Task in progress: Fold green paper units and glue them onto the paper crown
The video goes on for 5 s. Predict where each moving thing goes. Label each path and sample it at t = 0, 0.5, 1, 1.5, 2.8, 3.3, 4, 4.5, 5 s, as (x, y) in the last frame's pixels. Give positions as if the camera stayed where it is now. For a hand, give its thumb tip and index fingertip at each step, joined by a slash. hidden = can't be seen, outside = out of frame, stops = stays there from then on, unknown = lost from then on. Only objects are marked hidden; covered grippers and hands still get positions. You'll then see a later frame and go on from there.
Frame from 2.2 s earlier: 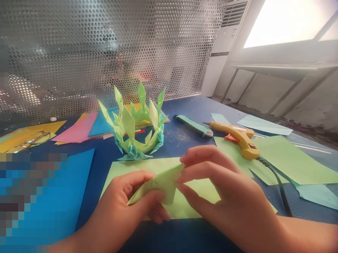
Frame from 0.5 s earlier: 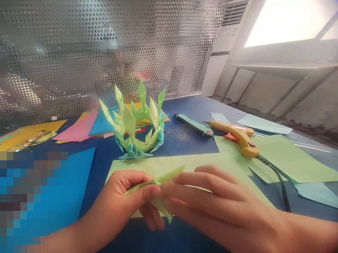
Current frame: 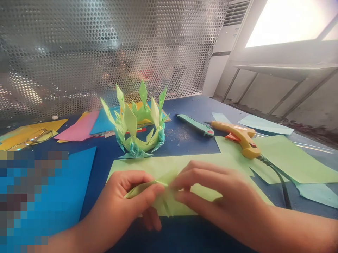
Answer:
folded green paper unit: (165, 191) (166, 195) (166, 209) (167, 210) (172, 200) (170, 199) (168, 204) (165, 202) (173, 208)
left hand: (166, 183)/(165, 202) (169, 188)/(168, 205) (168, 189)/(165, 218) (173, 205)/(163, 222) (169, 195)/(164, 165) (167, 191)/(160, 187) (177, 212)/(170, 195) (163, 193)/(150, 194) (169, 191)/(157, 181)
right hand: (173, 191)/(175, 196) (170, 192)/(187, 204) (171, 199)/(193, 219) (172, 209)/(192, 232) (184, 199)/(187, 223) (174, 208)/(175, 210) (174, 201)/(182, 198) (171, 194)/(182, 203) (177, 188)/(186, 204)

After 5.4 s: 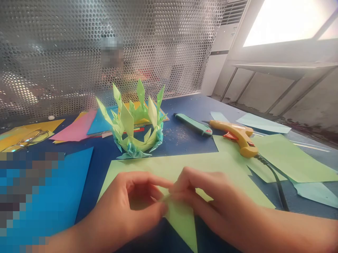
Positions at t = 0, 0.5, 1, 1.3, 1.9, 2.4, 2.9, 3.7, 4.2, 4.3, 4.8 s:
folded green paper unit: (180, 214) (175, 202) (166, 179) (167, 187) (164, 192) (165, 204) (165, 207) (166, 210) (166, 207) (166, 208) (165, 195)
left hand: (171, 202)/(173, 191) (171, 194)/(168, 199) (164, 184)/(159, 178) (170, 192)/(176, 194) (162, 177)/(166, 203) (165, 182)/(164, 210) (165, 190)/(164, 219) (166, 199)/(164, 211) (171, 200)/(167, 200) (170, 199)/(166, 199) (171, 198)/(166, 174)
right hand: (178, 186)/(185, 205) (177, 187)/(181, 202) (175, 183)/(184, 191) (179, 186)/(171, 184) (180, 191)/(159, 192) (184, 199)/(166, 215) (160, 216)/(179, 203) (170, 206)/(173, 211) (167, 202)/(172, 213) (169, 199)/(170, 213) (172, 207)/(165, 185)

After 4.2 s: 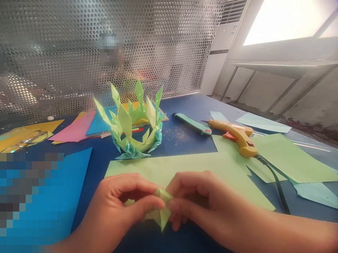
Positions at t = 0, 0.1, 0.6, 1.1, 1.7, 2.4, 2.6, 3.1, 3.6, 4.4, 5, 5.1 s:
folded green paper unit: (164, 208) (164, 209) (162, 197) (164, 191) (166, 186) (166, 197) (164, 197) (167, 199) (161, 208) (161, 215) (163, 221) (162, 219)
left hand: (169, 201)/(164, 201) (168, 200)/(163, 200) (169, 199)/(164, 174) (160, 182)/(162, 163) (161, 185)/(163, 164) (174, 193)/(178, 179) (167, 187)/(174, 177) (174, 204)/(174, 191) (165, 187)/(162, 207) (161, 195)/(159, 218) (163, 201)/(160, 225) (164, 200)/(162, 221)
right hand: (165, 203)/(169, 214) (167, 200)/(168, 214) (170, 208)/(163, 186) (175, 193)/(166, 177) (175, 181)/(174, 177) (182, 194)/(172, 201) (181, 199)/(163, 203) (184, 195)/(161, 192) (176, 213)/(157, 206) (157, 227)/(184, 221) (164, 221)/(187, 226) (162, 225)/(187, 224)

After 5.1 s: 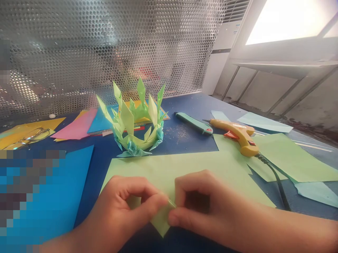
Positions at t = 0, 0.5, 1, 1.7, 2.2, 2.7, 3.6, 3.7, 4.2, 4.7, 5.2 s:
folded green paper unit: (164, 216) (166, 205) (165, 208) (164, 207) (166, 201) (168, 201) (168, 200) (167, 199) (163, 196) (164, 189) (162, 182)
left hand: (166, 197)/(164, 218) (170, 194)/(170, 202) (167, 196)/(165, 204) (168, 194)/(155, 207) (173, 205)/(162, 207) (170, 193)/(168, 211) (168, 197)/(166, 215) (168, 194)/(168, 212) (166, 185)/(160, 203) (165, 186)/(156, 196) (164, 184)/(158, 198)
right hand: (164, 221)/(189, 220) (163, 213)/(197, 215) (160, 220)/(186, 216) (162, 215)/(168, 205) (162, 195)/(183, 205) (170, 190)/(192, 207) (175, 192)/(191, 207) (173, 193)/(188, 205) (168, 199)/(184, 204) (165, 210)/(172, 187) (176, 183)/(177, 177)

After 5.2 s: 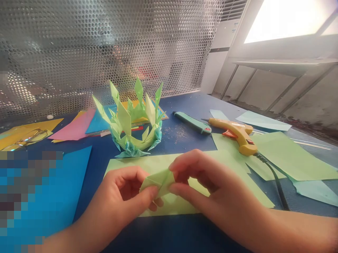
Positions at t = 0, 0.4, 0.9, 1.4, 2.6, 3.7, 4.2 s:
folded green paper unit: (160, 183) (159, 181) (159, 181) (158, 183) (158, 192) (160, 202) (162, 202)
left hand: (162, 185)/(155, 199) (164, 182)/(165, 173) (166, 186)/(164, 176) (169, 194)/(165, 186) (169, 201)/(165, 194) (167, 208)/(160, 199) (176, 214)/(168, 199)
right hand: (173, 183)/(175, 178) (174, 178)/(171, 177) (171, 178)/(166, 174) (181, 185)/(167, 196) (170, 212)/(165, 215) (165, 220)/(166, 197) (166, 220)/(170, 196)

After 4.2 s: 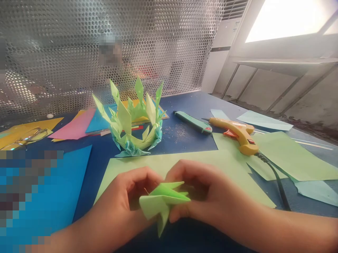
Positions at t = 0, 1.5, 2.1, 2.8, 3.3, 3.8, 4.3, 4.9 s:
folded green paper unit: (163, 202) (161, 181) (159, 188) (159, 190) (162, 201) (171, 213) (162, 190) (162, 191)
left hand: (176, 214)/(169, 199) (166, 184)/(159, 203) (167, 191)/(155, 211) (164, 195)/(153, 215) (169, 202)/(156, 224) (170, 191)/(166, 166) (157, 171)/(157, 157) (158, 174)/(156, 156)
right hand: (166, 219)/(170, 195) (160, 203)/(182, 190) (156, 207)/(173, 195) (162, 204)/(192, 215) (169, 200)/(173, 225) (176, 189)/(156, 187) (169, 193)/(164, 182) (170, 195)/(164, 182)

